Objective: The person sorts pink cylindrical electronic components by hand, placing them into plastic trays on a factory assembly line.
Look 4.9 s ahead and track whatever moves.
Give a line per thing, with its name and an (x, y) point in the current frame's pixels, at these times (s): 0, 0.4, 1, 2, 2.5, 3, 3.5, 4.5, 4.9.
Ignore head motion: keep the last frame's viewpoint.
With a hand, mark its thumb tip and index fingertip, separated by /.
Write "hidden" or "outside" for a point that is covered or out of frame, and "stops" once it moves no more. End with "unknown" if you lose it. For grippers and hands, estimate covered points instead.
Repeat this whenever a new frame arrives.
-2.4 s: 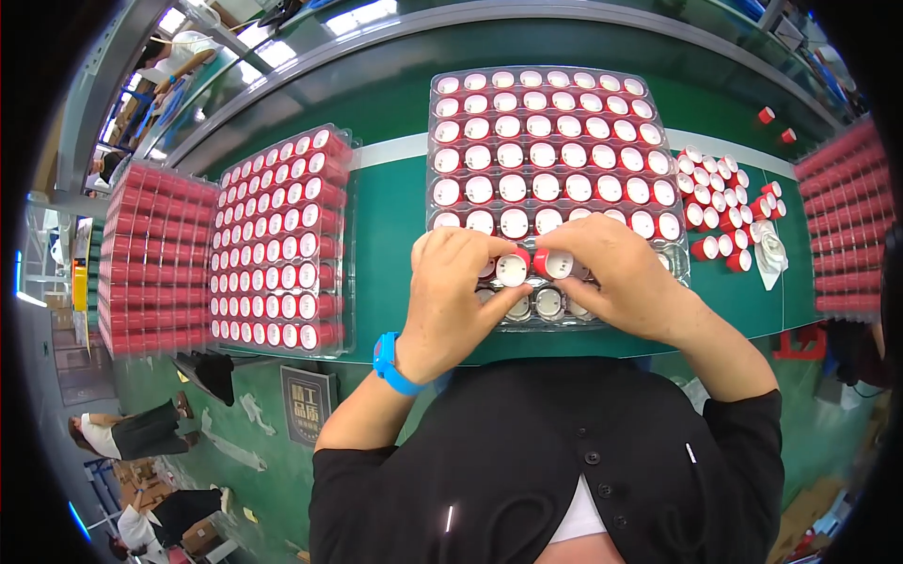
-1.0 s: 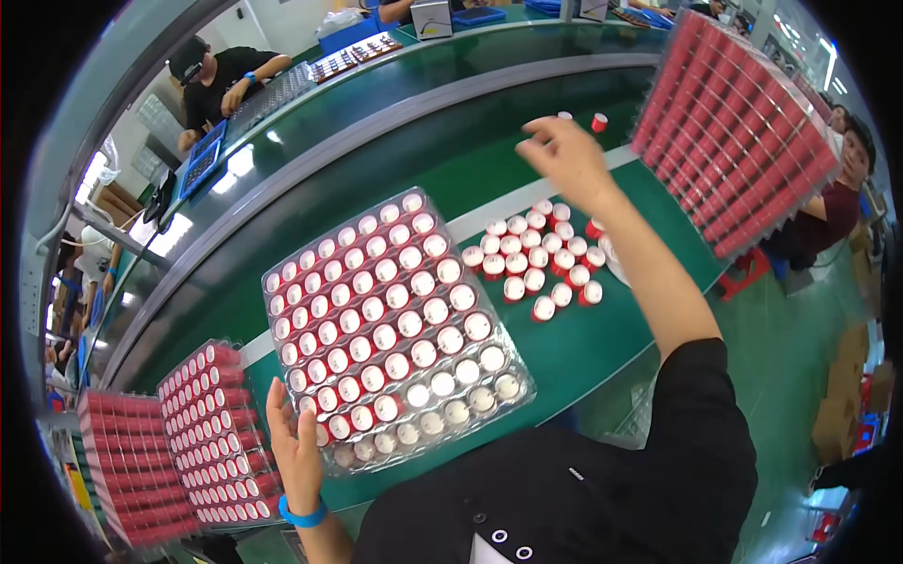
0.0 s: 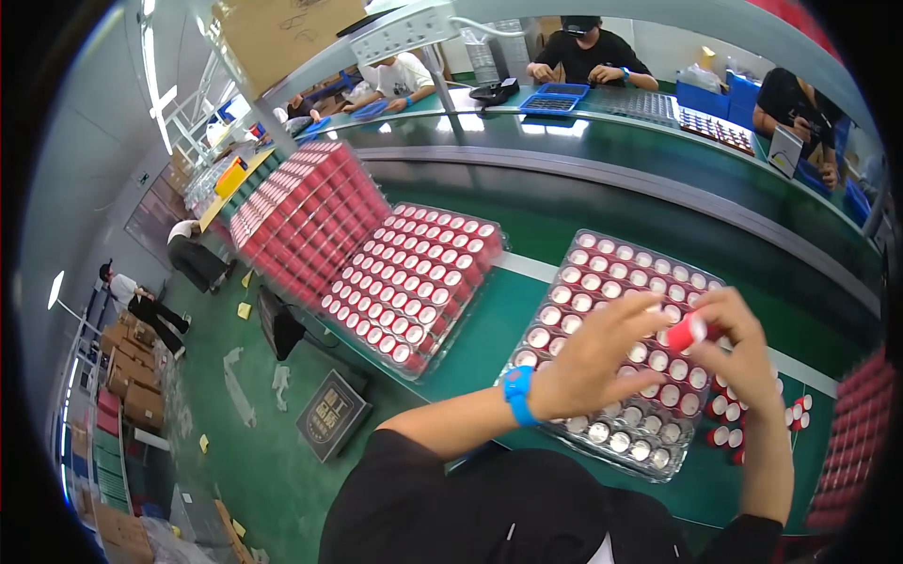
pink cylindrical component: (686, 333) (570, 316) (596, 343) (602, 337) (602, 339) (596, 345) (595, 343) (601, 335) (622, 293)
pink cylindrical component: (720, 349) (628, 338) (628, 349) (635, 346) (635, 348) (638, 352) (624, 352) (631, 340) (653, 303)
left hand: (652, 371)/(667, 318) (582, 331)/(579, 291) (594, 359)/(601, 316) (591, 355)/(599, 313) (589, 354)/(599, 311) (591, 362)/(599, 325) (600, 365)/(602, 327) (605, 356)/(610, 315) (615, 256)/(630, 293)
right hand: (702, 350)/(703, 327) (625, 358)/(627, 322) (627, 366)/(635, 329) (631, 365)/(649, 323) (629, 373)/(664, 313) (635, 376)/(644, 334) (618, 371)/(635, 328) (625, 350)/(638, 322) (662, 274)/(653, 297)

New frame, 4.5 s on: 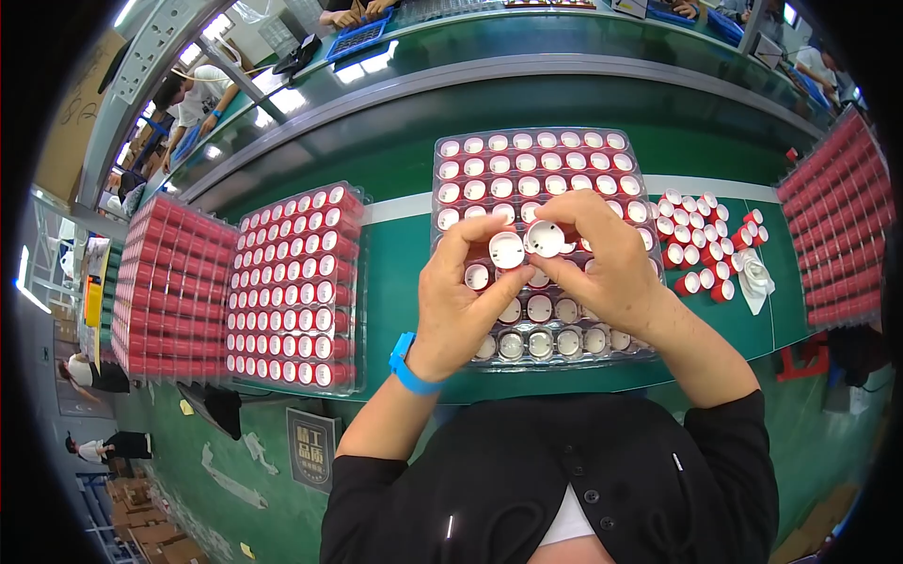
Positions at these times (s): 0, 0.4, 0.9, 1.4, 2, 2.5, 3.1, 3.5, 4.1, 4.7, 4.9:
pink cylindrical component: (506, 251) (507, 192) (518, 198) (528, 171) (565, 310) stops
pink cylindrical component: (545, 240) (550, 187) (556, 194) (561, 163) (596, 301) stops
pink cylindrical component: (687, 283) (687, 283) (687, 283) (687, 283) (687, 283) (683, 280) (678, 276) (566, 230) (535, 241) stops
pink cylindrical component: (705, 279) (705, 279) (705, 279) (705, 279) (705, 279) (705, 279) (656, 258) (604, 240) (575, 229) stops
left hand: (523, 270)/(504, 223) (477, 156)/(515, 188) (488, 160)/(535, 201) (504, 139)/(549, 174) (577, 325)/(570, 294) (562, 325)/(567, 291) (576, 314)/(580, 267) (560, 254)/(556, 212) (522, 252)/(522, 219) (515, 242)/(522, 213) (508, 234)/(524, 216)
right hand: (543, 252)/(542, 215) (546, 149)/(545, 179) (556, 149)/(558, 196) (569, 131)/(557, 176) (593, 322)/(598, 287) (646, 304)/(667, 270) (670, 290)/(683, 272) (607, 260)/(588, 221) (585, 249)/(575, 205) (589, 241)/(576, 207) (590, 233)/(578, 209)

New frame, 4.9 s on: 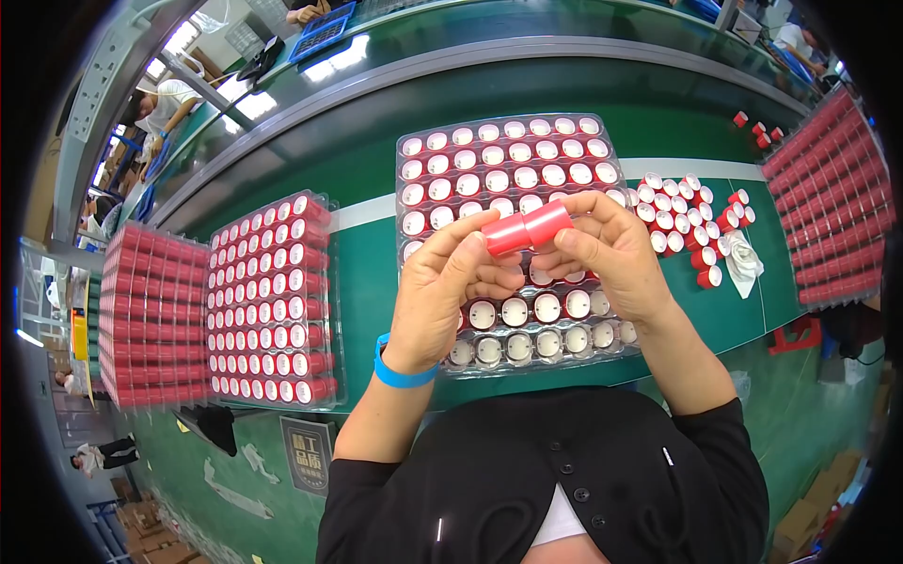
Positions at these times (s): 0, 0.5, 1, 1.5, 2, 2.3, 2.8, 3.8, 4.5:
pink cylindrical component: (505, 235) (515, 240) (508, 254) (497, 255) (485, 255) (492, 246) (476, 260) (533, 231) (598, 290)
pink cylindrical component: (547, 221) (555, 220) (534, 250) (547, 244) (526, 245) (530, 235) (529, 262) (567, 232) (631, 295)
left hand: (475, 236)/(493, 213) (503, 253)/(506, 230) (524, 279)/(520, 228) (522, 277)/(512, 232) (517, 273)/(506, 225) (512, 273)/(498, 211) (506, 284)/(497, 217) (513, 206)/(540, 236) (601, 313)/(599, 279)
right hand: (564, 229)/(551, 203) (563, 226)/(557, 209) (539, 279)/(533, 224) (532, 264)/(546, 219) (536, 277)/(538, 248) (539, 263)/(533, 238) (532, 285)/(524, 236) (561, 199)/(561, 235) (628, 317)/(639, 279)

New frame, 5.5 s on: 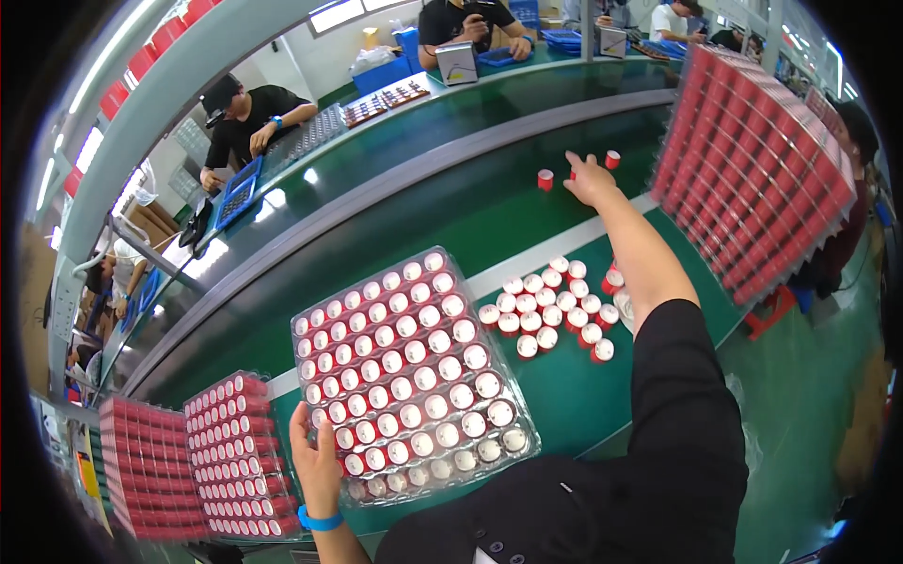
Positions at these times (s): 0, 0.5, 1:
pink cylindrical component: (576, 172) (578, 232) hidden
right hand: (568, 181)/(572, 156) (580, 236)/(574, 224) (583, 171)/(579, 145)

